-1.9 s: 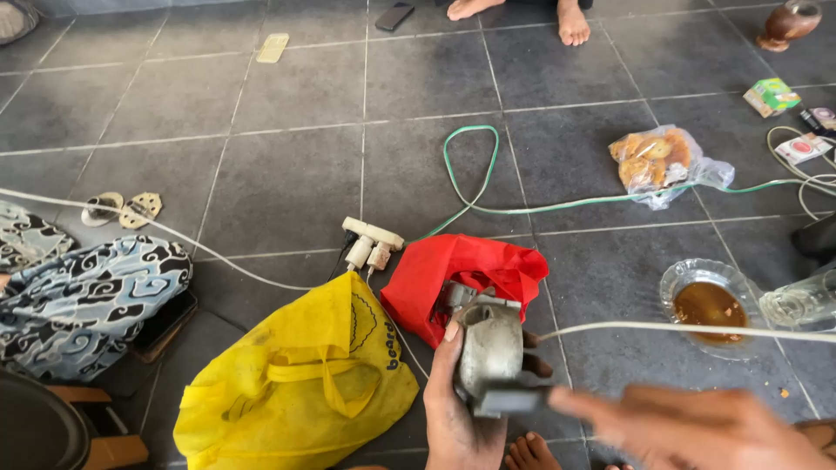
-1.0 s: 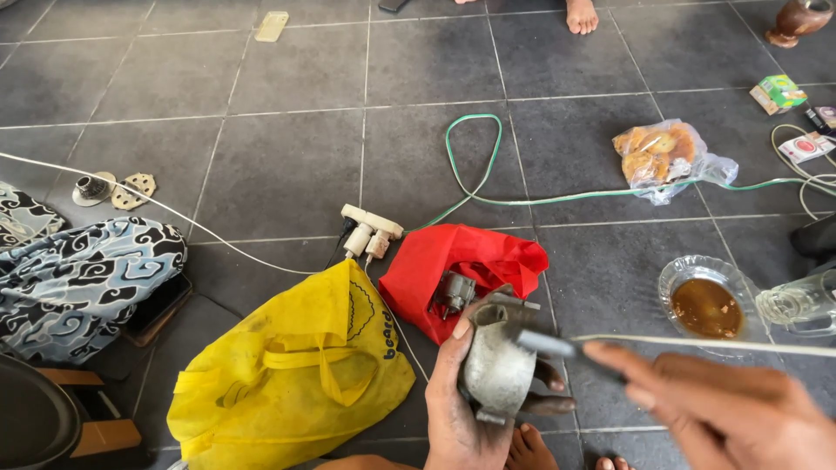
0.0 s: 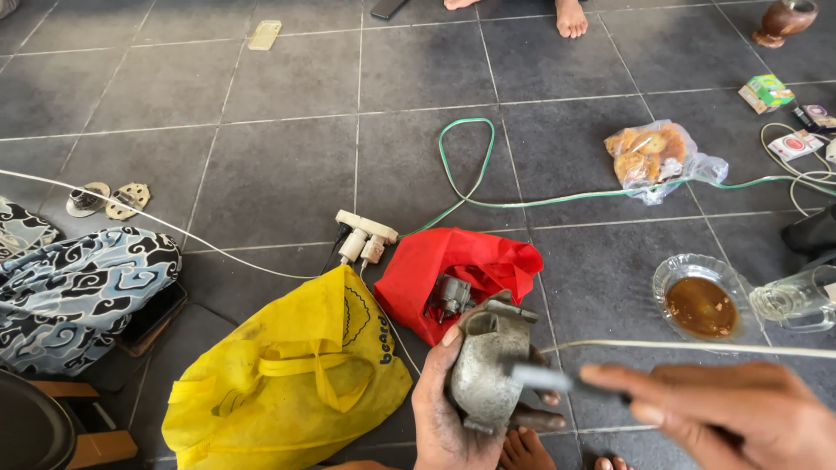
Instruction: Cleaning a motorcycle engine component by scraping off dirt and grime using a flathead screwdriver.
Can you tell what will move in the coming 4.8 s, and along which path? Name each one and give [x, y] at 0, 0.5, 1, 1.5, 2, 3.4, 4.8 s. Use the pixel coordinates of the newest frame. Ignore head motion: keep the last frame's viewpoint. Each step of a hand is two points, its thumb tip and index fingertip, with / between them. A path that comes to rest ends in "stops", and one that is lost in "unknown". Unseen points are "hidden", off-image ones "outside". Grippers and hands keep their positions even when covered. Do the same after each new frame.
grey metal engine component: [490, 366] [498, 378] [493, 367] [492, 371] [491, 368] [477, 351] [441, 363]
small dark wire brush: [590, 388] [599, 368] [574, 422] [576, 401] [579, 411] [541, 422] [520, 395]
left hand: [458, 330]/[519, 321] [464, 338]/[545, 339] [458, 332]/[528, 349] [460, 335]/[532, 355] [460, 329]/[522, 336] [435, 322]/[513, 336] [421, 378]/[448, 296]
right hand: [635, 420]/[595, 371] [640, 395]/[596, 347] [633, 460]/[573, 394] [636, 431]/[581, 371] [635, 434]/[576, 379] outside/[550, 411] [584, 455]/[540, 403]

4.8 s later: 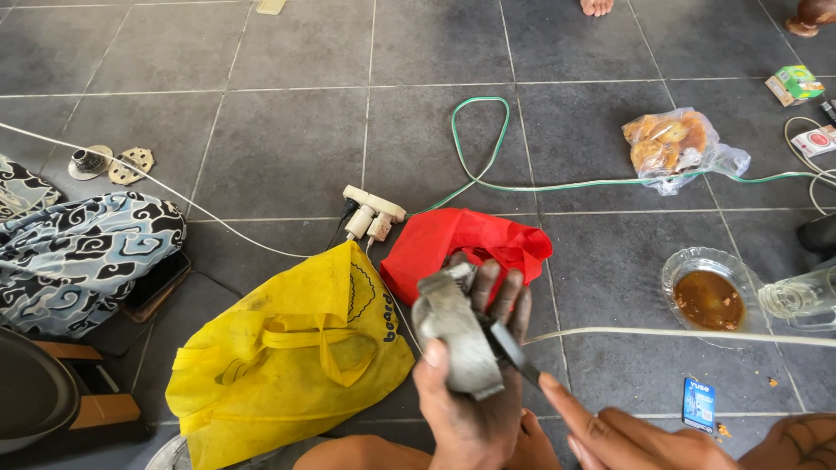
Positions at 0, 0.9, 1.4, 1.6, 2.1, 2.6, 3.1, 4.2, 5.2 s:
grey metal engine component: [456, 334] [466, 335] [468, 333] [485, 341] [480, 339] [481, 343] [474, 337] [455, 323] [503, 328]
small dark wire brush: [529, 372] [524, 394] [526, 390] [534, 368] [525, 364] [531, 364] [532, 384] [524, 386] [613, 365]
left hand: [437, 347]/[464, 268] [451, 350]/[474, 274] [445, 342]/[479, 273] [464, 350]/[492, 285] [460, 350]/[476, 272] [463, 358]/[481, 284] [454, 347]/[473, 270] [418, 324]/[458, 267] [452, 309]/[513, 269]
right hand: [591, 433]/[550, 381] [569, 415]/[547, 373] outside/[544, 416] [576, 458]/[537, 393] [570, 459]/[543, 379] [578, 452]/[542, 379] [580, 437]/[547, 381] [621, 457]/[553, 414] [643, 397]/[609, 339]

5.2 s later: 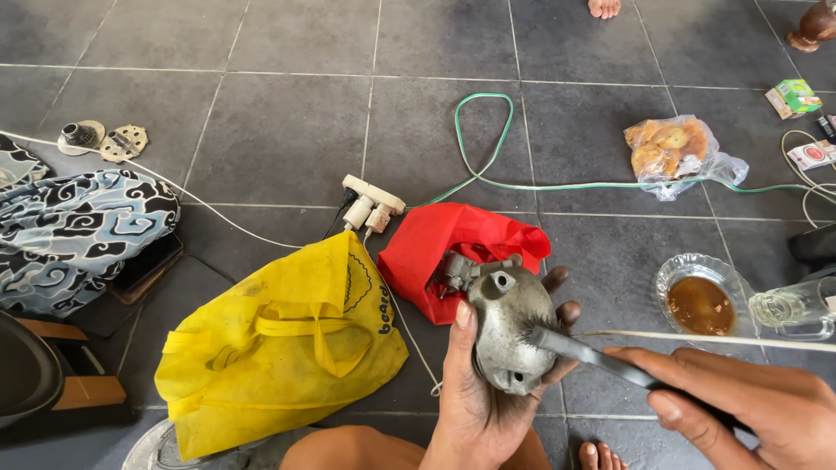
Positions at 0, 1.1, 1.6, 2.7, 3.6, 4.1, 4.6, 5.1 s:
grey metal engine component: [511, 326] [481, 300] [493, 308] [470, 302] [431, 298] [421, 291] [412, 285] [446, 296]
small dark wire brush: [620, 368] [570, 375] [576, 343] [556, 353] [497, 354] [479, 343] [460, 332] [496, 331]
left hand: [461, 306]/[523, 268] [478, 306]/[425, 257] [504, 316]/[442, 260] [479, 310]/[415, 271] [431, 308]/[366, 276] unknown
right hand: [650, 402]/[618, 342] [612, 446]/[582, 370] [631, 421]/[591, 349] [613, 436]/[575, 356] [543, 443]/[520, 372] unknown

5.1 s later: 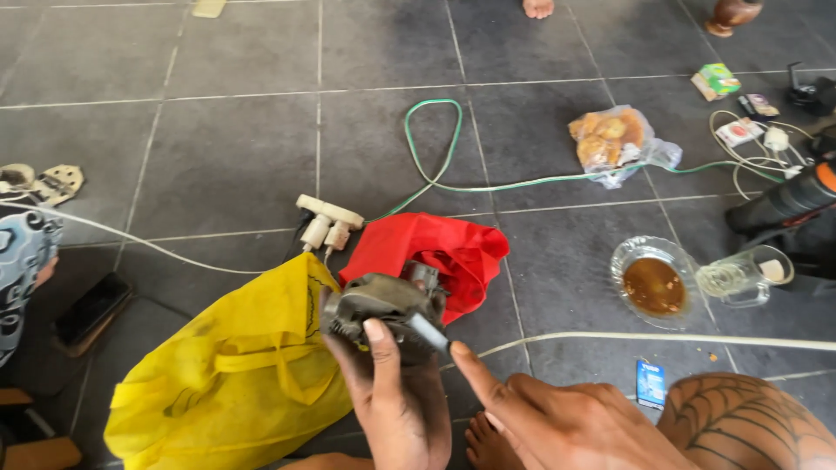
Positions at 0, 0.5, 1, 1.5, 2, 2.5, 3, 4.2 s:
grey metal engine component: [385, 317] [368, 324] [371, 319] [375, 320] [384, 331] [410, 334] [396, 295] [395, 324]
small dark wire brush: [441, 345] [457, 363] [439, 369] [437, 353] [476, 359] [459, 337] [481, 351] [443, 391]
left hand: [369, 327]/[326, 292] [347, 333]/[318, 295] [341, 328]/[353, 288] [346, 322]/[380, 287] [373, 316]/[381, 300] [408, 316]/[395, 303] [397, 311]/[387, 286] [377, 324]/[419, 303]
right hand: [512, 429]/[464, 356] [518, 440]/[471, 366] [482, 432]/[455, 384] [483, 429]/[456, 360] [482, 409]/[448, 336] [496, 411]/[465, 342] [507, 413]/[477, 332] [490, 461]/[458, 385]

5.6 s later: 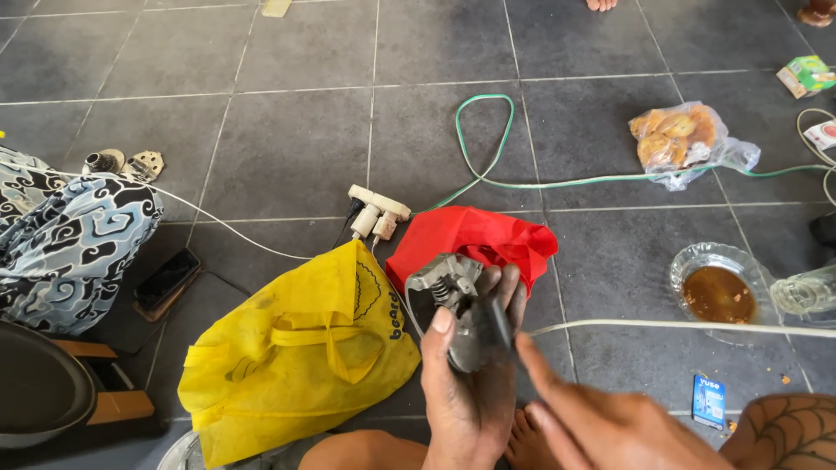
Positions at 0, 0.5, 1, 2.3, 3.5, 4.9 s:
small dark wire brush: [508, 342] [513, 358] [511, 381] [505, 381] [537, 371] [519, 355]
left hand: [446, 314]/[481, 278] [465, 317]/[473, 276] [467, 316]/[456, 271] [450, 306]/[489, 284] [431, 310]/[480, 285] [426, 313]/[482, 288]
right hand: [540, 430]/[521, 352] [546, 438]/[522, 355] [553, 442]/[525, 351] [582, 427]/[522, 380] [579, 423]/[549, 352] [575, 418]/[531, 357]

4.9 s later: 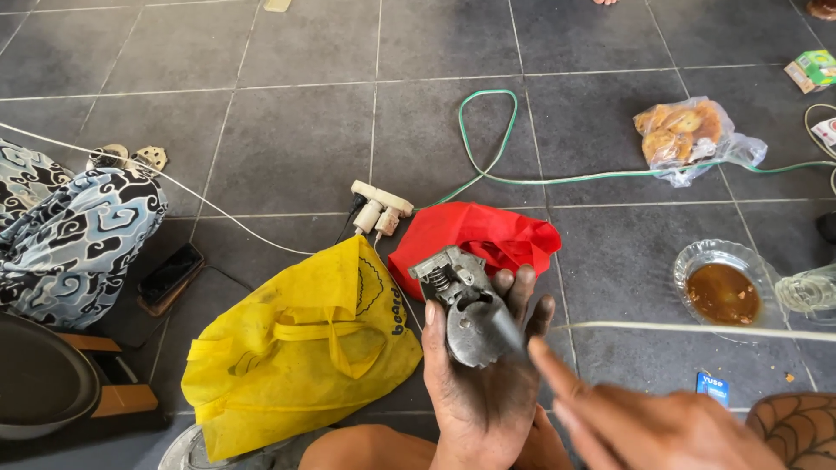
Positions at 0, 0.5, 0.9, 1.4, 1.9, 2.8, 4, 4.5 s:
grey metal engine component: [464, 305] [456, 302] [447, 306] [451, 305] [458, 307] [461, 309] [472, 308] [492, 319]
small dark wire brush: [521, 350] [519, 337] [511, 353] [502, 369] [508, 361] [521, 349] [533, 345] [591, 344]
left hand: [428, 308]/[485, 284] [420, 302]/[473, 278] [415, 303]/[463, 275] [417, 301]/[463, 268] [425, 303]/[474, 281] [432, 304]/[476, 283] [451, 310]/[500, 291] [487, 326]/[518, 280]
right hand: [577, 413]/[533, 353] [561, 418]/[530, 348] [566, 412]/[532, 352] [564, 438]/[530, 361] [573, 422]/[535, 356] [567, 429]/[537, 363] [582, 408]/[543, 344] [622, 378]/[590, 316]

